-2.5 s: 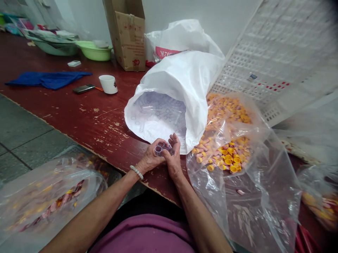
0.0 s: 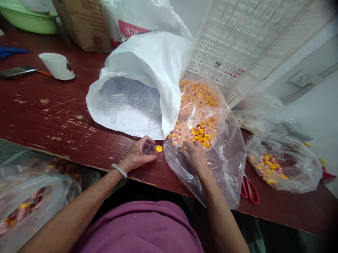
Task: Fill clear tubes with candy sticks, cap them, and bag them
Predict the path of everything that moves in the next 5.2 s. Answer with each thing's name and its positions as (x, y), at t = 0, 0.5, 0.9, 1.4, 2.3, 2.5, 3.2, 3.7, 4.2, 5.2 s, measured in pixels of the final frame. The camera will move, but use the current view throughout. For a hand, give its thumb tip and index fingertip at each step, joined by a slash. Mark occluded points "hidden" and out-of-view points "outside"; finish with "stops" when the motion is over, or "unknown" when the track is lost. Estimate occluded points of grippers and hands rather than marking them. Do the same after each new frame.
pink stick with yellow cap: hidden (181, 141) (156, 143) stops
right hand: (181, 149)/(183, 144) (184, 144)/(180, 137) (173, 143)/(165, 134) (200, 141)/(195, 137) (158, 150)/(151, 142) (167, 146)/(160, 139) (202, 142)/(198, 140) (197, 142)/(193, 136) (194, 138)/(195, 137) (165, 140)/(159, 137)

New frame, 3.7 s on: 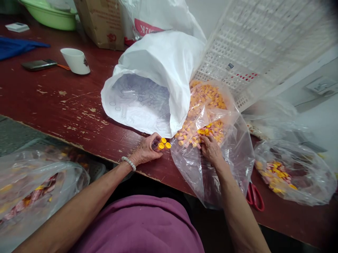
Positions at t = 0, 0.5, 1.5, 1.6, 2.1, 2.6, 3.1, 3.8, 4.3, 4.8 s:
right hand: (203, 143)/(199, 137) (200, 139)/(201, 138) (174, 137)/(169, 134) (164, 145)/(158, 139) (182, 142)/(176, 135) (192, 142)/(192, 141) (201, 136)/(201, 132) (165, 138)/(162, 136) (148, 117)/(151, 107) (148, 121)/(152, 111)

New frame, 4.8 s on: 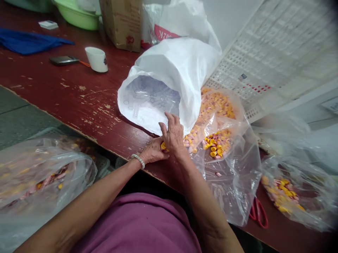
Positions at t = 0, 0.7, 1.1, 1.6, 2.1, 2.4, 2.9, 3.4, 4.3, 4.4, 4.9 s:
bunch of clear plastic tubes: (164, 146) (106, 171) (62, 190) outside hidden hidden hidden hidden (157, 127) (156, 128) (156, 130)
left hand: (168, 154)/(169, 147) (151, 172)/(150, 167) (71, 200)/(72, 187) (12, 185)/outside (61, 157)/(65, 156) (126, 108)/(132, 104) (128, 102)/(132, 104) (139, 115)/(134, 113) (156, 130)/(160, 122) (157, 131)/(160, 124) (159, 130)/(161, 127)
right hand: (160, 123)/(164, 114) (139, 173)/(133, 154) (115, 195)/(108, 170) (127, 184)/(120, 172) (162, 139)/(157, 133) (174, 126)/(169, 121) (173, 129)/(168, 121) (172, 128)/(170, 123) (154, 130)/(156, 117) (153, 131)/(156, 118) (152, 131)/(161, 119)

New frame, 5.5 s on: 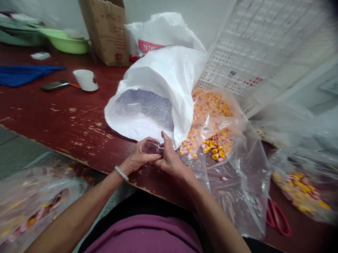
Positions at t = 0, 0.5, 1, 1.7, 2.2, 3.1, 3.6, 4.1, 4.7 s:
bunch of clear plastic tubes: (156, 148) (157, 154) (156, 152) (157, 152) (155, 152) (156, 153) (158, 155) (155, 154) (158, 155)
left hand: (162, 157)/(159, 145) (163, 161)/(163, 150) (164, 160)/(162, 149) (162, 159)/(162, 148) (163, 159)/(161, 148) (162, 160)/(161, 149) (163, 162)/(162, 151) stops
right hand: (157, 160)/(167, 133) (194, 155)/(194, 152) (210, 151)/(213, 149) (188, 148)/(185, 148) (187, 145)/(189, 140) (198, 151)/(198, 149) (190, 148)/(190, 143) (199, 146)/(200, 142) (167, 154)/(167, 147)

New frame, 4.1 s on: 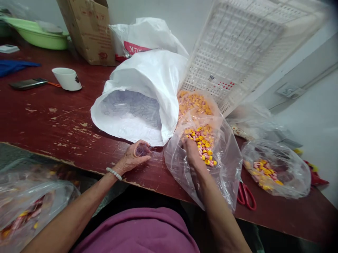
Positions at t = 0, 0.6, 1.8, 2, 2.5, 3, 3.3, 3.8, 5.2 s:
pink stick with yellow cap: hidden hidden (183, 140) (153, 142) (151, 146) (150, 149) stops
pink stick with yellow cap: hidden hidden hidden hidden hidden hidden (191, 143) (148, 145) (146, 145)
right hand: (183, 141)/(185, 138) (153, 149)/(153, 143) (184, 139)/(183, 134) (154, 142)/(154, 138) (147, 124)/(148, 119) (193, 149)/(192, 148) (190, 145)/(188, 142) (149, 138)/(147, 129) (184, 138)/(183, 135)

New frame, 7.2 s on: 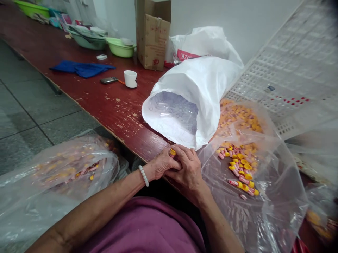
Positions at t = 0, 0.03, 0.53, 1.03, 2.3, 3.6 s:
bunch of clear plastic tubes: (173, 153) (172, 153) (159, 162) (105, 171) hidden hidden
left hand: (181, 169)/(183, 161) (181, 170)/(183, 162) (168, 178)/(166, 168) (115, 179)/(110, 177) unknown
right hand: (166, 167)/(171, 148) (166, 168)/(171, 148) (158, 177)/(159, 155) (138, 182)/(143, 152) (187, 127)/(186, 114) (188, 120)/(178, 113)

